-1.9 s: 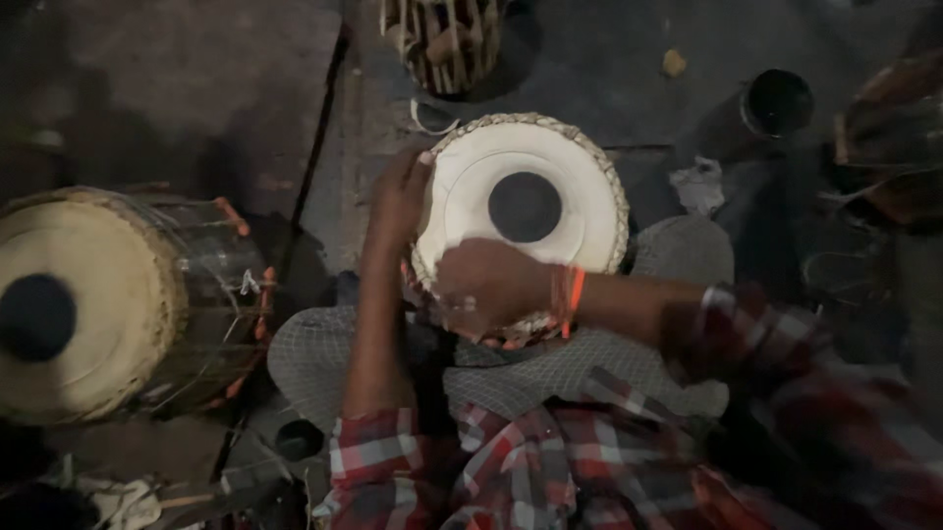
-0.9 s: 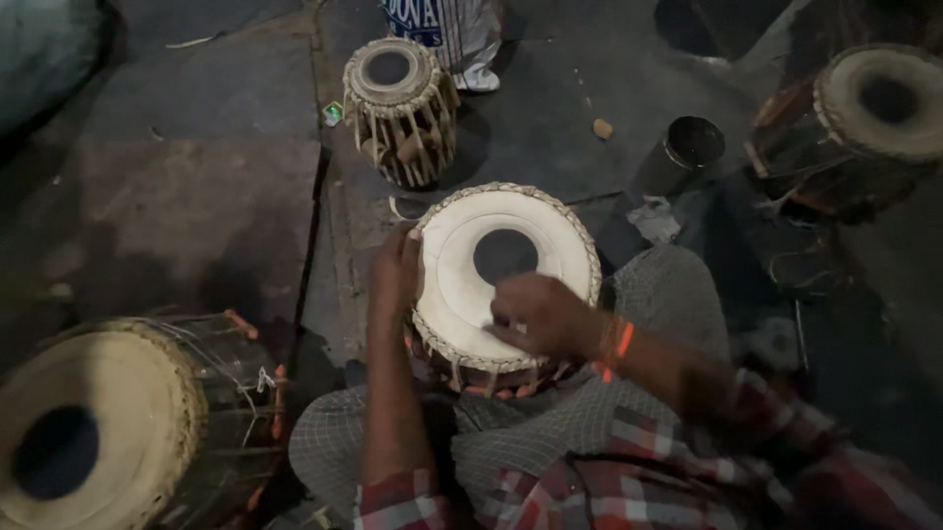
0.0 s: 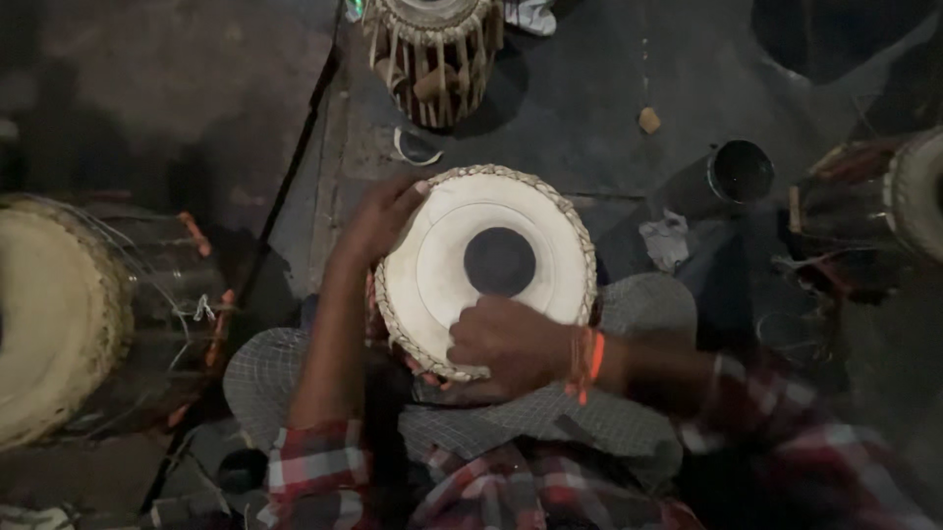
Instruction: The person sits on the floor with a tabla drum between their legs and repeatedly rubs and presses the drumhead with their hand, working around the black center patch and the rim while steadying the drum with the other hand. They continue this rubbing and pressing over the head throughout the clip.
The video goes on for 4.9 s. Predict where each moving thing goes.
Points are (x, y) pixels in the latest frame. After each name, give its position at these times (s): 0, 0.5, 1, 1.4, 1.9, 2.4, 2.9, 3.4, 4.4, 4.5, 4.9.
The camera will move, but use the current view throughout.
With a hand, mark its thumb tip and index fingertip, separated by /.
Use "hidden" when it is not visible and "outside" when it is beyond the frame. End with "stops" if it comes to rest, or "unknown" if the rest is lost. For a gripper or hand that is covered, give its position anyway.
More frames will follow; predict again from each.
small white chalk piece: (471, 370) (477, 351) (483, 330) (486, 365) (468, 341) (470, 314) hidden hidden (499, 196) (497, 198) (488, 206)
left hand: (423, 190)/(428, 180) (425, 193)/(427, 181) (424, 191)/(428, 181) (427, 188)/(428, 174) (398, 201)/(393, 187) (420, 185)/(430, 172) (415, 191)/(426, 178) (399, 202)/(405, 191) (395, 207)/(398, 200) stops
right hand: (476, 341)/(468, 326) (480, 355)/(495, 336) (472, 348)/(479, 306) (473, 368)/(477, 335) (453, 340)/(463, 316) (443, 318)/(453, 307) (437, 278)/(456, 265) (448, 228)/(465, 219) (468, 209)/(490, 199) (461, 267)/(476, 247) (459, 222)/(480, 203)

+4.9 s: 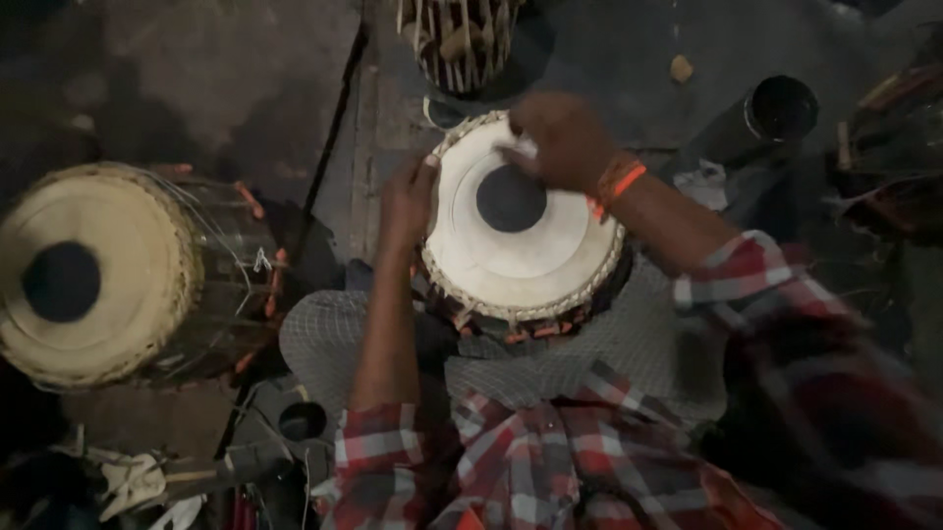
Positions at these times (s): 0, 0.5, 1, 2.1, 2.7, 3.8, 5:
small white chalk piece: (525, 147) (488, 166) hidden (471, 294) (496, 139) (446, 286) (525, 167)
left hand: (431, 159)/(431, 152) (431, 159)/(431, 151) (430, 160)/(433, 155) (453, 154)/(454, 127) (454, 160)/(462, 136) (442, 143)/(463, 136) (440, 143)/(462, 135)
right hand: (496, 166)/(516, 146) (484, 188)/(495, 161) (475, 213)/(484, 185) (465, 294)/(471, 269) (467, 173)/(482, 142) (438, 270)/(429, 234) (496, 189)/(514, 169)

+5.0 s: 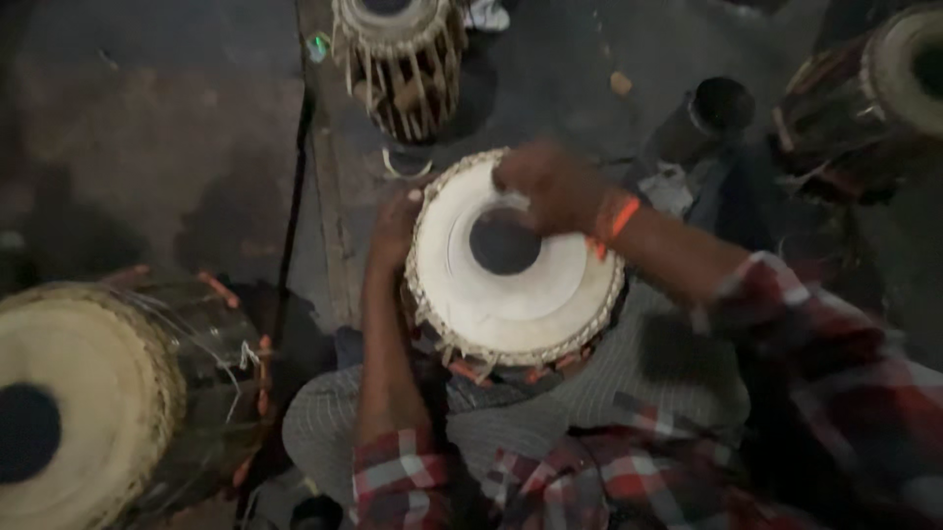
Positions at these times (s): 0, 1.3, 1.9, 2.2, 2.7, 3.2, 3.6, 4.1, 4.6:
small white chalk piece: (514, 200) (505, 182) (504, 182) (503, 182) (501, 182) (514, 177) (515, 184) (516, 192) (517, 200)
left hand: (418, 191)/(437, 179) (427, 201)/(433, 177) stops
right hand: (490, 228)/(503, 204) (482, 198)/(497, 190) (481, 241)/(497, 215) (475, 231)/(484, 216) (475, 230)/(478, 204) (488, 212)/(501, 187) (480, 236)/(498, 218) (488, 219)/(510, 210) (487, 208)/(501, 195)

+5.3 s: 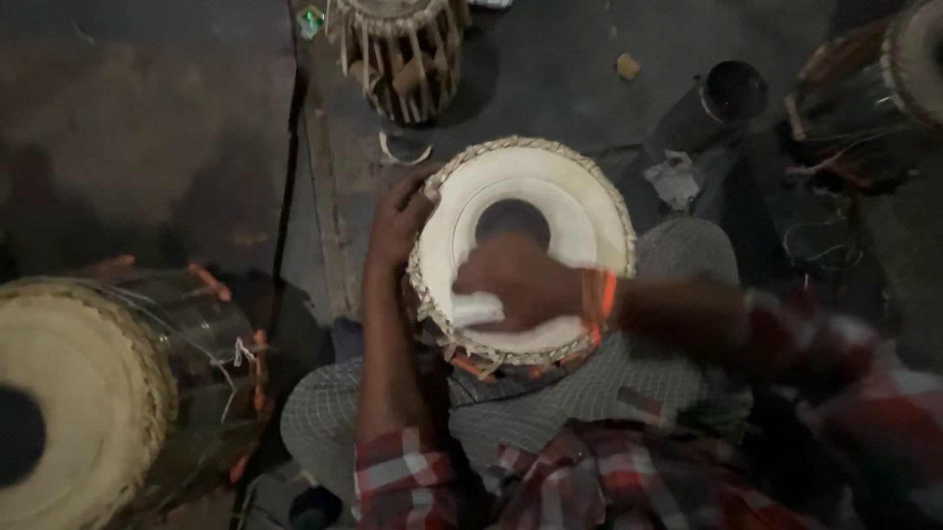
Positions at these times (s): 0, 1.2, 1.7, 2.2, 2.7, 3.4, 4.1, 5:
small white chalk piece: (479, 308) (455, 175) (493, 172) (502, 183) (503, 225) (503, 285) hidden (495, 184)
right hand: (470, 335)/(472, 304) (427, 197)/(437, 174) (471, 172)/(484, 159) (481, 202)/(494, 184) (480, 214)/(493, 194) (481, 284)/(492, 271) (489, 216)/(511, 204) (478, 219)/(489, 197)

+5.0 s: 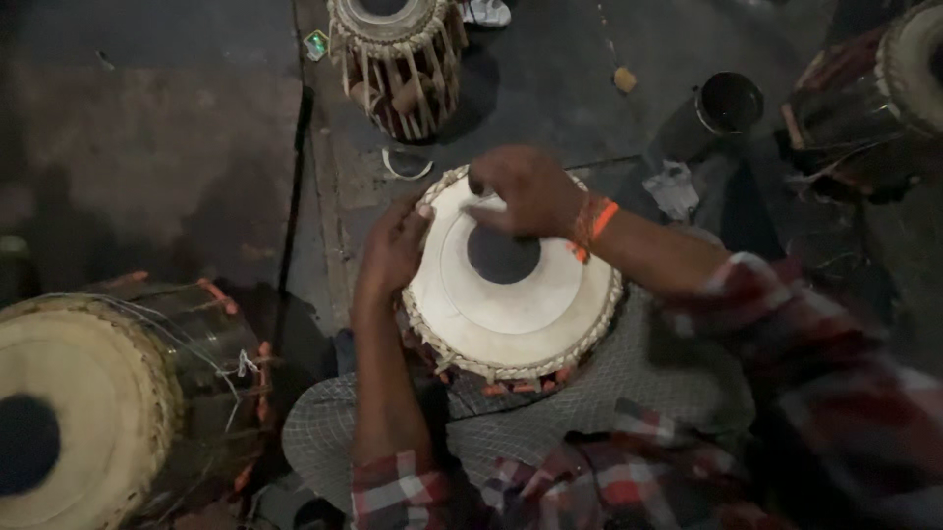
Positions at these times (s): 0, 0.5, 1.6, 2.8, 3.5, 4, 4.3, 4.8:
small white chalk piece: (491, 200) (495, 195) hidden (500, 311) (490, 183) (482, 177) (472, 315) (445, 298)
left hand: (429, 209)/(428, 188) (429, 208)/(431, 185) (429, 209)/(428, 182) (428, 204)/(425, 186) (426, 201)/(429, 176) (425, 203)/(429, 181) (423, 206)/(428, 184) (411, 199)/(424, 189)
right hand: (474, 234)/(485, 213) (470, 215)/(486, 196) (481, 280)/(501, 266) (472, 311)/(495, 296) (458, 191)/(486, 179) (447, 196)/(475, 185) (449, 315)/(464, 305) (427, 310)/(434, 288)

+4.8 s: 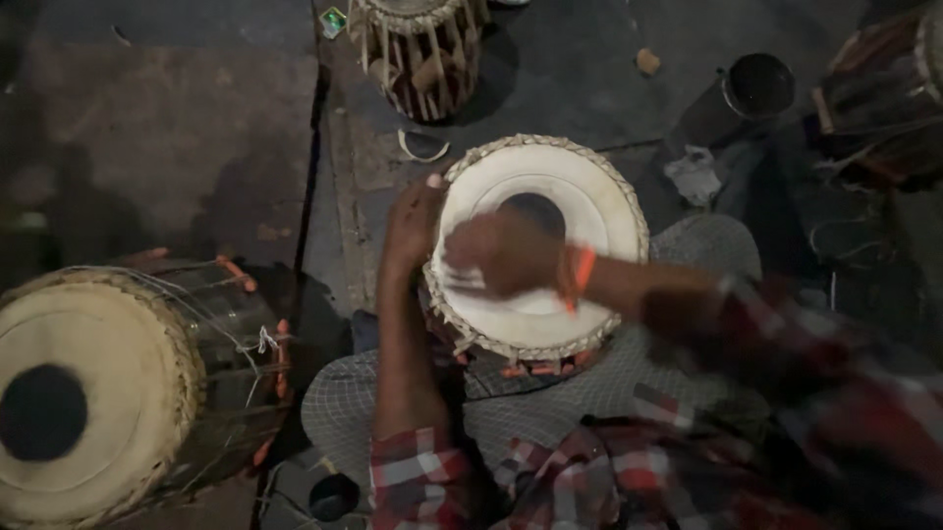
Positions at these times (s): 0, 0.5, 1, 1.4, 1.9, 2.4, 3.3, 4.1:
small white chalk piece: (467, 278) (478, 253) (464, 229) (470, 289) (504, 291) (520, 325) (510, 283) (535, 180)
right hand: (449, 290)/(456, 268) (456, 260)/(467, 241) (435, 245)/(453, 219) (446, 300)/(462, 277) (479, 300)/(498, 290) (499, 329)/(514, 314) (496, 301)/(514, 275) (497, 189)/(529, 179)

